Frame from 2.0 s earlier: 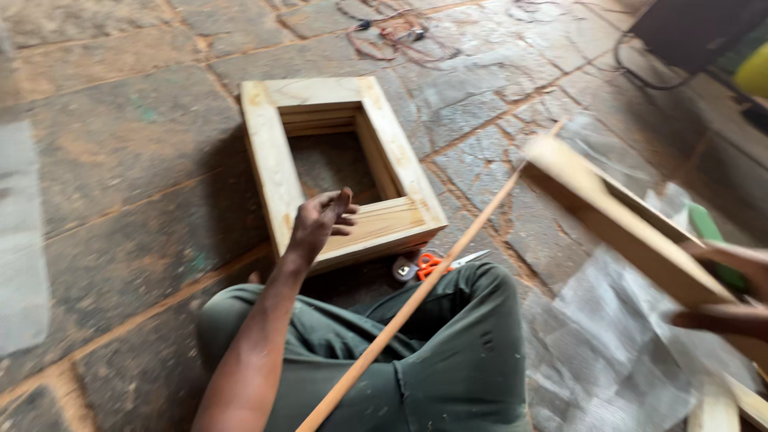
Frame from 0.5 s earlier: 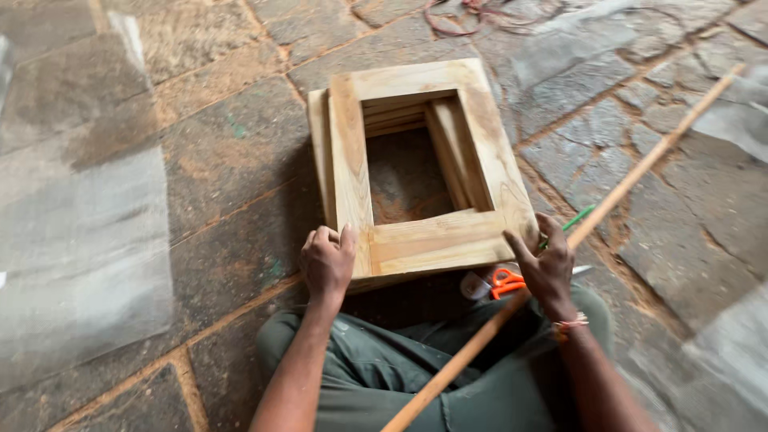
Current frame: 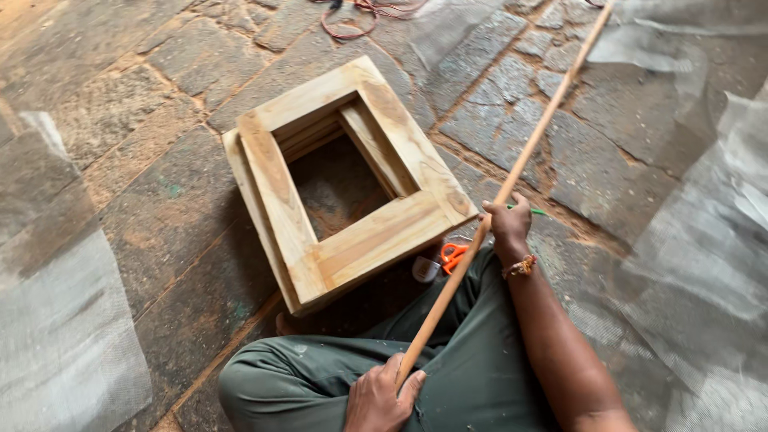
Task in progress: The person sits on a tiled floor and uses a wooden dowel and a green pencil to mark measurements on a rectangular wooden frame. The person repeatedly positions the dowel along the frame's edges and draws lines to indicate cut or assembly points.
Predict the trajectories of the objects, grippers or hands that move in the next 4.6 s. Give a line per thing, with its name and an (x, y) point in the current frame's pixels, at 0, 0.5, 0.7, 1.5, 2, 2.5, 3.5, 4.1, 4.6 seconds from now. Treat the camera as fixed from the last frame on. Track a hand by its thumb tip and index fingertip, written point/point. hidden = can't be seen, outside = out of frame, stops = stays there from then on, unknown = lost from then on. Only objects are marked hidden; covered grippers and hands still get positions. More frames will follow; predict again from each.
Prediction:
long wooden dowel: (504, 196) (369, 205) (285, 204) (253, 196) (262, 185) (262, 168) stops
green pencil: (523, 210) (517, 203) (514, 201) (339, 247) (335, 246) (324, 227) stops
left hand: (420, 373)/(405, 357) (355, 313)/(356, 320) (302, 240)/(297, 232) (288, 191)/(270, 194) (293, 185)/(281, 179) (296, 185)/(275, 173) stops
right hand: (488, 200)/(511, 192) (498, 187)/(501, 182) (487, 189)/(494, 182) (318, 296)/(320, 271) (318, 279)/(321, 266) (305, 257)/(315, 249) stops

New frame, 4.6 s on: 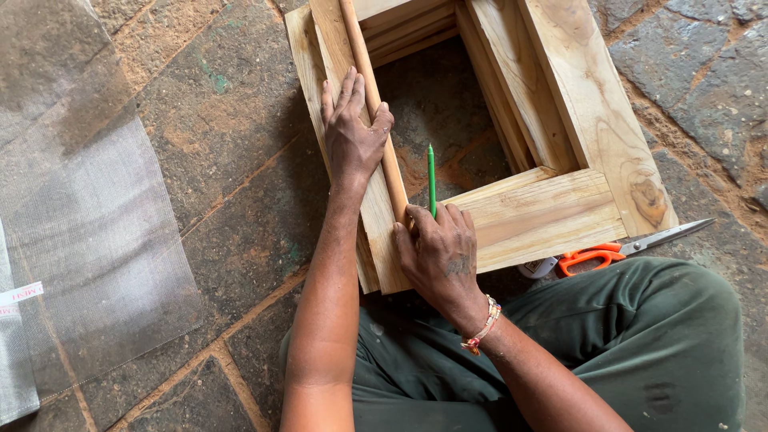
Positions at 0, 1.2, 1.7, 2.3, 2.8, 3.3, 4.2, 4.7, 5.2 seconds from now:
long wooden dowel: (371, 90) (379, 111) (382, 115) (379, 102) (378, 108) (378, 111) (383, 122) (385, 130) (408, 121)
green pencil: (432, 186) (441, 180) (443, 183) (439, 161) (432, 177) (439, 175) (423, 414) (445, 387) (445, 241)
left hand: (385, 109)/(358, 80) (407, 163)/(368, 84) (410, 160)/(375, 88) (408, 154)/(373, 80) (405, 158)/(372, 81) (401, 157)/(371, 85) (398, 157)/(366, 88) (402, 156)/(370, 89) (421, 132)/(384, 69)
right hand: (398, 226)/(409, 211) (403, 226)/(415, 208) (404, 239)/(417, 212) (393, 209)/(409, 194) (395, 220)/(411, 211) (394, 225)/(412, 213) (366, 407)/(389, 383) (384, 388)/(402, 396) (439, 222)/(429, 193)

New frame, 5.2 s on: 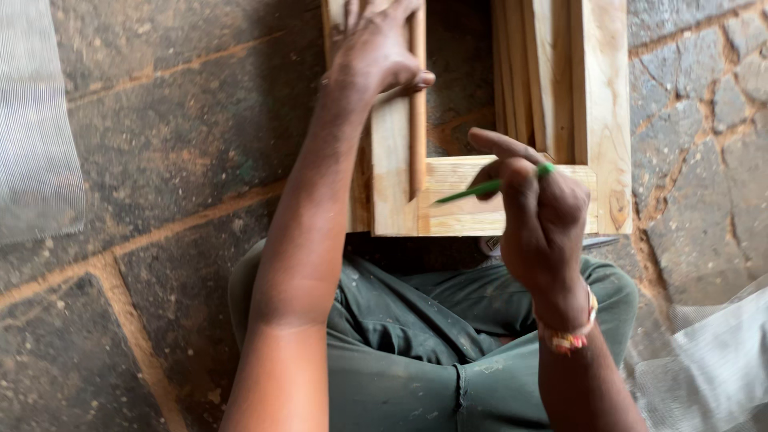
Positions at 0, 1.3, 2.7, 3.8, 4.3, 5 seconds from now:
long wooden dowel: (418, 66) (436, 75) (423, 47) (410, 97) (416, 54) (420, 28)
green pencil: (494, 185) (439, 133) (455, 11) hidden hidden outside
left hand: (428, 83)/outside (443, 84)/outside (423, 72)/outside (412, 75)/(313, 28) (423, 88)/(333, 28) (426, 88)/(348, 32)
right hand: (510, 160)/(485, 132) (419, 135)/(429, 140) outside/(447, 4) unknown

